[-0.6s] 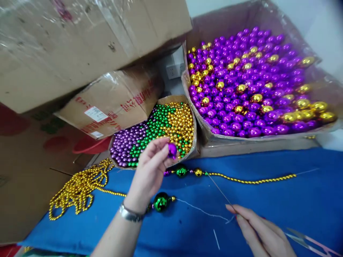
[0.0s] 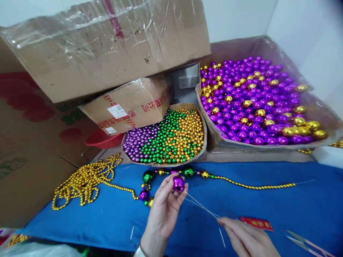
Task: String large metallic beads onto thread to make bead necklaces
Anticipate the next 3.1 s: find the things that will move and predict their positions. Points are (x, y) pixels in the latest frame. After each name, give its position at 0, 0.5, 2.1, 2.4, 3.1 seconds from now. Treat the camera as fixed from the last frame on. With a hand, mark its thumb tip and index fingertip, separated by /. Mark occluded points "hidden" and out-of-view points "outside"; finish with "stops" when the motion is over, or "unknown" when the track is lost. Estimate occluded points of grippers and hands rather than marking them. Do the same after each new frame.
large purple bead: (178, 185) (178, 193) hidden hidden (213, 208)
left hand: (175, 181)/(176, 175) (182, 197)/(180, 183) (172, 153)/(171, 153) (176, 158)/(177, 157) (179, 179)/(181, 176)

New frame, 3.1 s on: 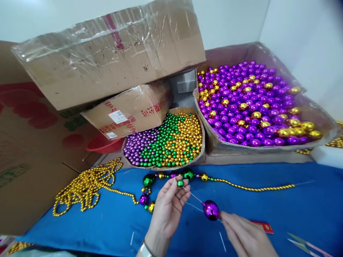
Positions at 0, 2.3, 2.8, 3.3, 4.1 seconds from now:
long threaded needle: (200, 201) hidden hidden hidden (192, 165)
large purple bead: (211, 210) hidden hidden hidden (205, 173)
small green bead: (180, 184) hidden hidden hidden (196, 167)
large gold bead: hidden hidden hidden (184, 146) (178, 150)
left hand: (178, 181)/(180, 178) (200, 141)/(200, 140) (225, 106)/(223, 104) (181, 144)/(185, 140) (174, 147)/(179, 143)

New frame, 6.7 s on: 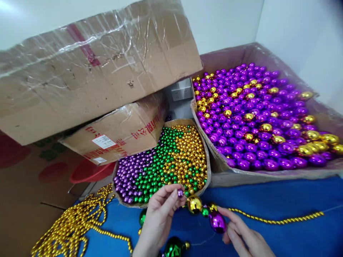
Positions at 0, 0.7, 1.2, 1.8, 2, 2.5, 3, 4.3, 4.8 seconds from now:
long threaded needle: (202, 209) (228, 222) (233, 209) (327, 174) outside outside outside outside outside
large purple bead: (217, 222) (226, 237) hidden hidden hidden (198, 251) stops
small green bead: (205, 212) hidden hidden hidden hidden hidden outside stops
large gold bead: (195, 205) (216, 229) (229, 231) hidden hidden hidden hidden outside outside
small light purple bead: (181, 193) (220, 226) (225, 229) (230, 231) (226, 227) hidden hidden outside outside
partly strung bead necklace: (144, 217) (151, 215) (150, 214) (151, 214) (154, 214) (158, 218) (157, 231) (153, 221) (153, 221)
left hand: (178, 190)/(181, 186) (216, 214)/(219, 215) (220, 212)/(217, 195) (223, 234)/(229, 225) (220, 232)/(225, 223) (250, 241)/(250, 220) (326, 239)/(341, 255) outside outside
right hand: (230, 229)/(218, 210) (241, 231)/(227, 215) (237, 217)/(229, 218) (321, 201)/(305, 197) outside outside outside outside/(326, 225) outside/(330, 228)

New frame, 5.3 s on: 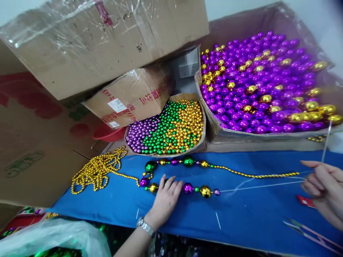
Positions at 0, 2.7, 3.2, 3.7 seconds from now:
long threaded needle: (326, 144) (200, 197) (205, 196) hidden
large green bead: hidden (137, 187) (175, 180) (175, 183)
left hand: (174, 190)/(183, 182) (123, 194)/(128, 180) (169, 180)/(170, 169) (169, 178)/(168, 172)
right hand: (312, 165)/(305, 164) (230, 223)/(219, 211) (234, 224)/(222, 214) unknown

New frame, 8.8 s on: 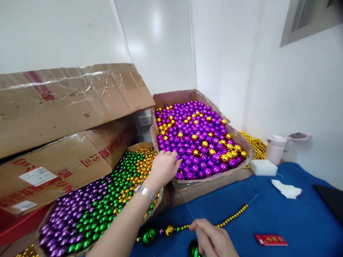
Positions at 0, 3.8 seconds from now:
left hand: (182, 162)/(180, 164) (140, 209)/(142, 203)

